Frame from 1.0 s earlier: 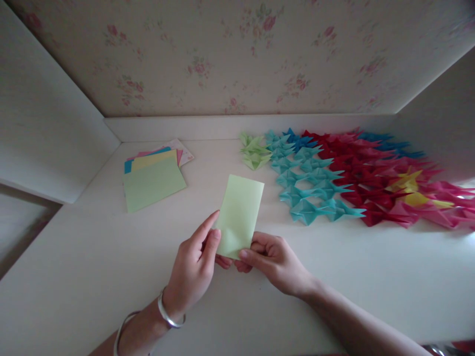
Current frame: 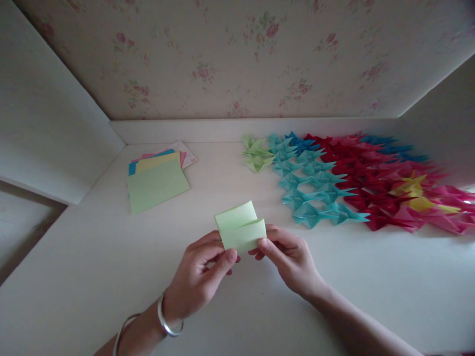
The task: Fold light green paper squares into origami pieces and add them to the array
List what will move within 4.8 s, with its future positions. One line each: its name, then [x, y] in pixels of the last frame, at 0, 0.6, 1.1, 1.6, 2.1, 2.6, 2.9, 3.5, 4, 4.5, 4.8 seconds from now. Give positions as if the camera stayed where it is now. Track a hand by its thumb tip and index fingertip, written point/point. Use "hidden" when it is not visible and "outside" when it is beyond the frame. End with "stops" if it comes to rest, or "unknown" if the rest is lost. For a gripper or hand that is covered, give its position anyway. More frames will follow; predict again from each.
light green paper: [240, 228] [240, 258] [239, 264] [238, 267] [238, 265] [238, 264] [236, 261] [238, 250] [237, 251] [237, 248] [235, 247]
left hand: [235, 254]/[239, 268] [234, 246]/[236, 229] [235, 247]/[238, 235] [233, 245]/[236, 235] [232, 245]/[234, 244] [231, 242]/[233, 243] [227, 239]/[228, 240] [228, 240]/[232, 246] [225, 238]/[227, 248] [221, 238]/[224, 247] [220, 237]/[223, 247]
right hand: [259, 241]/[255, 255] [247, 247]/[253, 260] [245, 253]/[246, 251] [247, 249]/[248, 249] [249, 250]/[259, 259] [250, 243]/[257, 245] [250, 243]/[250, 245] [251, 234]/[251, 251] [244, 245]/[249, 270] [236, 266]/[239, 274] [237, 269]/[239, 280]

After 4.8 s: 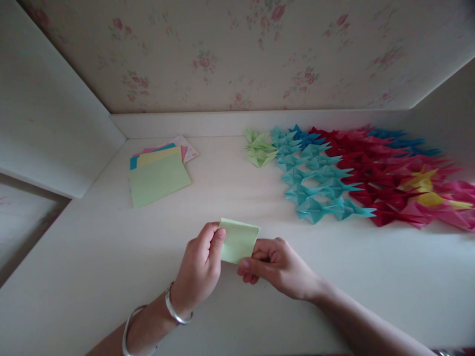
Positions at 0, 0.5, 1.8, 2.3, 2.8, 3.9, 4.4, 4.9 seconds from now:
light green paper: [237, 241] [241, 250] [243, 236] [250, 223] [250, 222] [252, 228] [249, 225] [244, 238]
left hand: [222, 231]/[225, 241] [229, 234]/[231, 246] [239, 241]/[235, 260] [236, 239]/[229, 232] [242, 245]/[237, 218] [237, 250]/[245, 235] [226, 237]/[238, 229] [224, 232]/[232, 218]
right hand: [239, 262]/[241, 273] [255, 236]/[256, 264] [257, 233]/[253, 240] [259, 230]/[258, 251] [252, 237]/[242, 251] [271, 220]/[256, 230] [270, 227]/[252, 236] [272, 222]/[256, 217]

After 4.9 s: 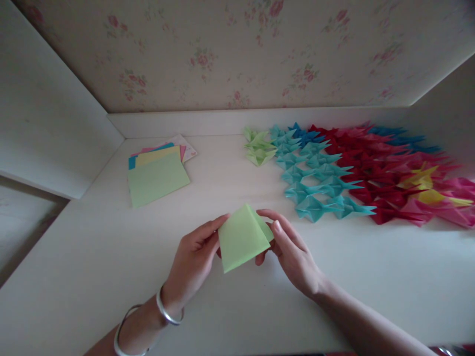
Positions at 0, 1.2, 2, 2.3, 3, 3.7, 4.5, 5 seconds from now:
light green paper: [243, 237] [230, 226] [233, 227] [234, 225] [237, 216] [238, 217] [236, 218] [236, 225]
left hand: [224, 231]/[231, 217] [240, 239]/[243, 243] [244, 243]/[246, 252] [243, 242]/[244, 252] [225, 225]/[213, 221] [234, 238]/[236, 234] [236, 235]/[228, 217] [239, 240]/[239, 248]
right hand: [272, 221]/[255, 216] [261, 239]/[258, 247] [261, 230]/[264, 238] [260, 229]/[265, 239] [260, 229]/[262, 237] [262, 230]/[262, 241] [258, 230]/[254, 229] [256, 229]/[253, 235]

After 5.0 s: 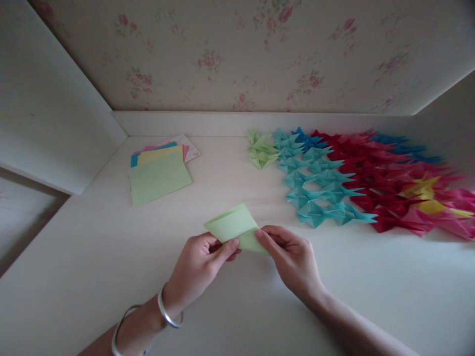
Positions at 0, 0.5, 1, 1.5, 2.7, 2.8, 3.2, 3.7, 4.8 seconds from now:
light green paper: [237, 227] [234, 232] [235, 236] [234, 241] [231, 235] [226, 230] [223, 228] [236, 252] [243, 227]
left hand: [240, 243]/[239, 252] [241, 244]/[242, 254] [242, 246]/[241, 259] [244, 250]/[242, 270] [240, 243]/[240, 266] [236, 239]/[236, 261] [230, 236]/[230, 255] [230, 246]/[241, 228] [235, 238]/[237, 228]
right hand: [257, 232]/[253, 238] [256, 236]/[252, 242] [257, 237]/[252, 246] [256, 238]/[252, 251] [247, 245]/[253, 228] [252, 238]/[256, 224] [270, 222]/[271, 215] [249, 276]/[241, 271] [261, 239]/[254, 246]

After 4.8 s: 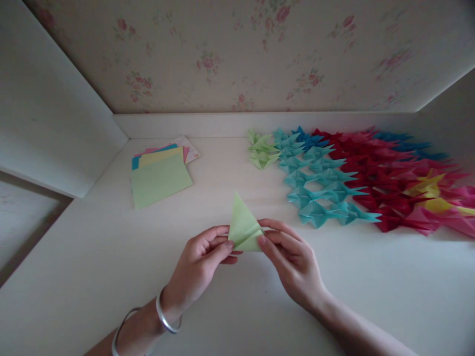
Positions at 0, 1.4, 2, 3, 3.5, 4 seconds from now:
light green paper: [244, 228] [249, 229] [246, 234] [242, 238] [244, 235] [247, 239]
left hand: [236, 239]/[239, 229] [239, 245]/[238, 234] [249, 253]/[250, 260] [248, 250]/[249, 260] [245, 246]/[247, 256] [244, 249]/[245, 259]
right hand: [262, 240]/[255, 248] [262, 231]/[265, 242] [261, 233]/[269, 232] [257, 238]/[260, 234] [257, 236]/[261, 231] [243, 252]/[247, 233]

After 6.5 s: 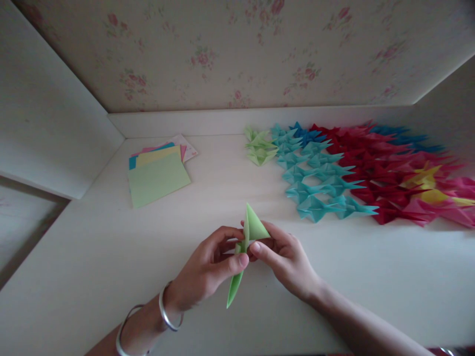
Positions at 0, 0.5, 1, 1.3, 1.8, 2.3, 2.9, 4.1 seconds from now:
light green paper: [247, 242] [247, 252] [258, 250] [264, 256] [263, 255] [263, 272] stops
left hand: [249, 259]/[249, 245] [243, 249]/[249, 237] [252, 262]/[247, 238] [245, 250]/[242, 241] [245, 241]/[247, 252] [246, 245]/[250, 249] [246, 240]/[248, 257] [244, 243]/[249, 246]
right hand: [249, 247]/[243, 234] [254, 247]/[245, 228] [252, 245]/[252, 233] [250, 253]/[252, 234] [254, 254]/[254, 261] [264, 252]/[251, 254] [257, 255]/[249, 260] [258, 257]/[247, 248]

